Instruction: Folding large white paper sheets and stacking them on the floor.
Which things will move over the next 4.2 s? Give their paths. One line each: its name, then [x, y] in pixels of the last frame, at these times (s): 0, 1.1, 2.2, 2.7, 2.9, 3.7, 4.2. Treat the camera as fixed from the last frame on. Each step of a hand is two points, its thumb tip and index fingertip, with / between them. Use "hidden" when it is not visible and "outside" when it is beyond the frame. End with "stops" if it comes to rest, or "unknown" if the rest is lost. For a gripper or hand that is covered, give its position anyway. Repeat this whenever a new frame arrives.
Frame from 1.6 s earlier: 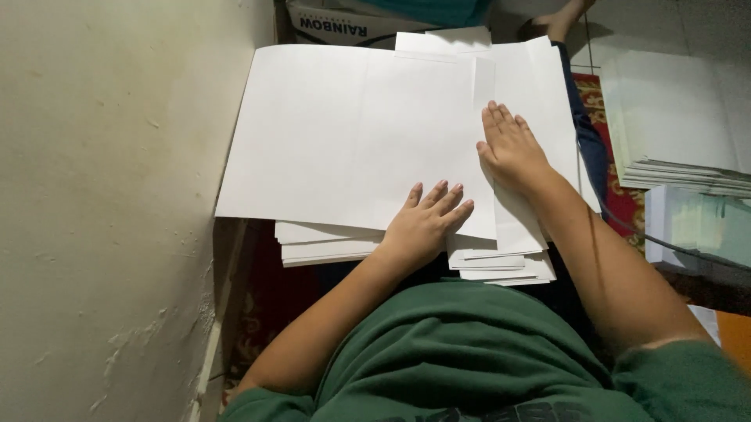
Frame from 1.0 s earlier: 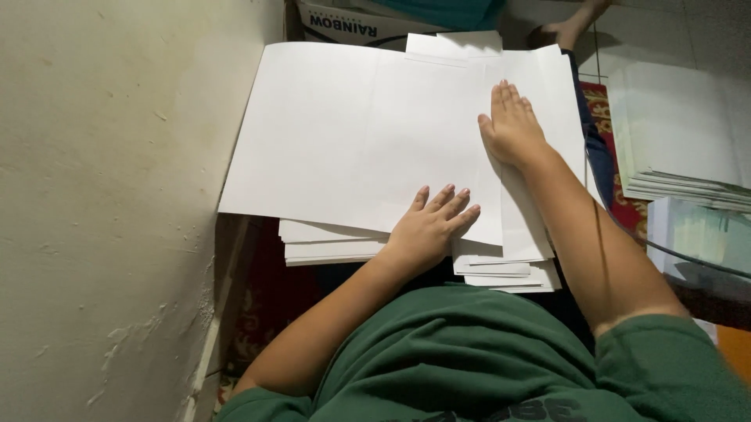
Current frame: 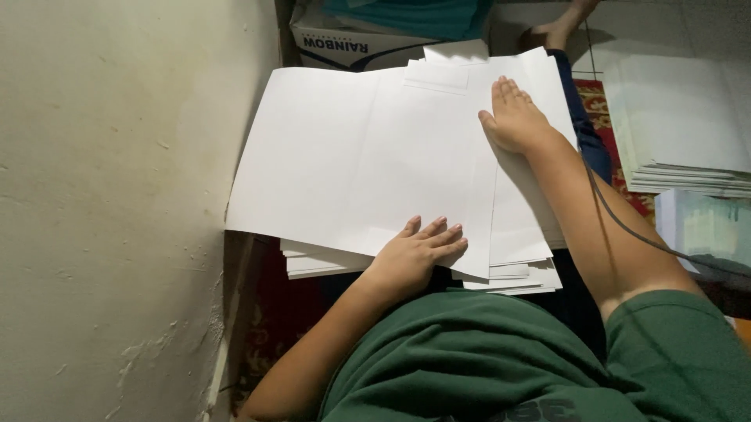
large white paper folder sheet: [370, 164] [462, 182] [433, 173] [436, 169] [427, 171] [435, 169] [430, 172]
left hand: [434, 262]/[465, 242] [431, 271]/[479, 273] [352, 163]/[324, 132] [361, 165]/[354, 145] [378, 168]/[358, 145] [429, 194]/[409, 163] [388, 190]/[360, 163]
right hand: [480, 113]/[497, 86] [552, 157]/[563, 136] [512, 169]/[529, 147] [374, 185]/[372, 145] [410, 139]/[424, 106] [426, 191]/[444, 149] [437, 166]/[462, 127]

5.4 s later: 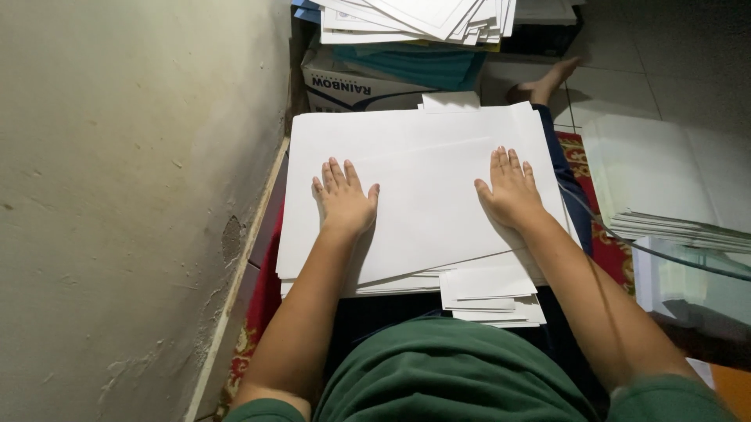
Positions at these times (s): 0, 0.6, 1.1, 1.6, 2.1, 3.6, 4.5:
left hand: [377, 185]/[346, 166] [376, 185]/[346, 166] [378, 227]/[349, 203] [390, 213]/[363, 188] [418, 197]/[396, 172] [413, 194]/[402, 168] [404, 253]/[387, 221]
right hand: [476, 178]/[494, 156] [385, 188]/[397, 157] [472, 178]/[492, 156] [481, 192]/[503, 170] [414, 192]/[426, 163] [415, 188]/[425, 159] [496, 253]/[523, 231]

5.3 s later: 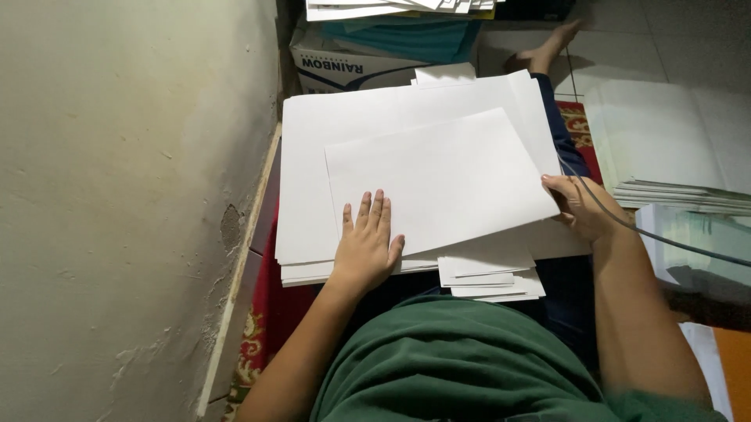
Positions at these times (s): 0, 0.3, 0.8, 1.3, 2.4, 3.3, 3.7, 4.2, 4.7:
large white paper folder sheet: [432, 185] [430, 180] [369, 92] [428, 167] [426, 146] [400, 27] hidden hidden hidden
left hand: [403, 235]/[387, 199] [431, 272]/[435, 213] [375, 206]/[386, 188] [390, 189]/[353, 172] [382, 198]/[391, 193] [397, 213]/[407, 215] [401, 212]/[412, 210] [449, 244]/[450, 211] [459, 269]/[452, 206]
right hand: [555, 220]/[545, 174] [529, 171]/[527, 160] [486, 199]/[466, 180] [477, 210]/[476, 199] [500, 224]/[495, 214] [492, 44]/[489, 26] [405, 179]/[391, 176] [471, 276]/[464, 234] [480, 279]/[472, 234]

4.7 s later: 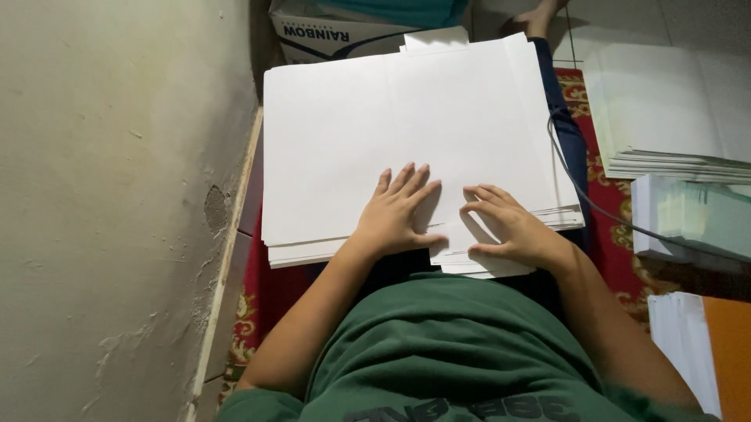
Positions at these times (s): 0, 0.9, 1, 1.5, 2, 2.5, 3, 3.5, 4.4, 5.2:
left hand: [446, 248]/[439, 183] [446, 253]/[447, 189] [445, 245]/[450, 205] [444, 212]/[448, 189] [442, 218]/[449, 194] [434, 210]/[445, 193] [431, 202]/[432, 174] [423, 198]/[422, 168] [453, 237]/[460, 195] [461, 214]/[458, 201]
right hand: [468, 258]/[460, 212] [465, 264]/[457, 211] [466, 261]/[456, 209] [499, 198]/[489, 193] [459, 206]/[464, 170] [444, 210]/[443, 166] [432, 197]/[428, 158] [419, 192]/[413, 154] [478, 175]/[485, 143] [519, 178]/[532, 161]

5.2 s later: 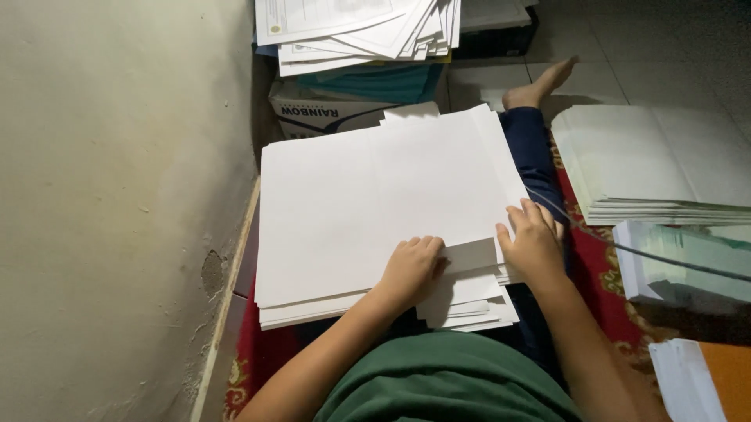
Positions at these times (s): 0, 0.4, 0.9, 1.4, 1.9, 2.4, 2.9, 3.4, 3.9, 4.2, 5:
large white paper folder sheet: [385, 204] [374, 201] [340, 212] [332, 207] [337, 205] [336, 205] [333, 205] [334, 204] [335, 204] [334, 204] [327, 203]
left hand: [443, 264]/[440, 252] [413, 243]/[413, 243] [415, 268]/[425, 241] [431, 278]/[440, 240] [416, 281]/[443, 253] [416, 280]/[444, 253] [414, 280]/[441, 251] [411, 277]/[441, 251] [412, 278]/[440, 253] [413, 277]/[442, 252] [398, 258]/[423, 230]
right hand: [497, 228]/[507, 212] [497, 236]/[508, 210] [470, 272]/[465, 214] [444, 251]/[449, 238] [450, 243]/[439, 215] [441, 236]/[442, 206] [435, 222]/[442, 195] [433, 205]/[440, 180] [429, 181]/[438, 158] [437, 220]/[443, 192] [465, 180]/[463, 163]

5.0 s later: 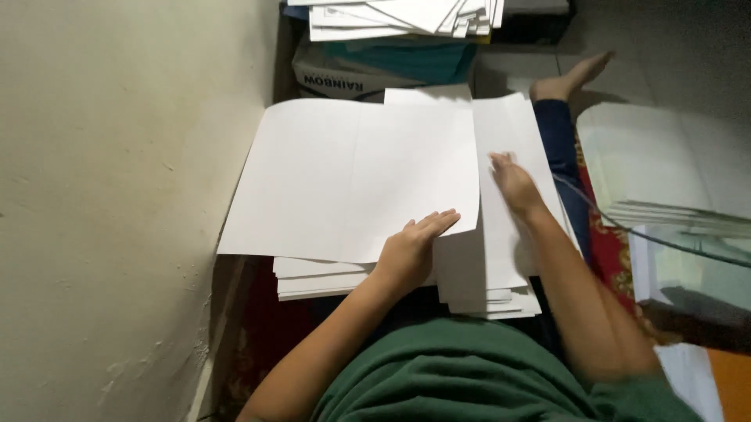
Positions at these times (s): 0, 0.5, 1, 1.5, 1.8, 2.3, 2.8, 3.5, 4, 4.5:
large white paper folder sheet: [358, 179] [473, 209] [420, 207] [423, 205] [423, 202] [418, 203] stops
left hand: [426, 242]/[456, 216] [422, 274]/[452, 265] [333, 183]/[327, 167] [388, 197]/[364, 173] [369, 191]/[364, 169] [376, 192]/[352, 169] [386, 225]/[368, 195] [406, 175]/[391, 152] [357, 223]/[330, 198] [389, 187]/[380, 162]
right hand: [494, 169]/[493, 151] [583, 158]/[562, 160] [504, 195]/[524, 177] [472, 202]/[481, 179] [375, 210]/[374, 180] [461, 159]/[481, 137] [446, 184]/[463, 157] [407, 173]/[409, 146] [478, 201]/[497, 173] [419, 175]/[425, 146]

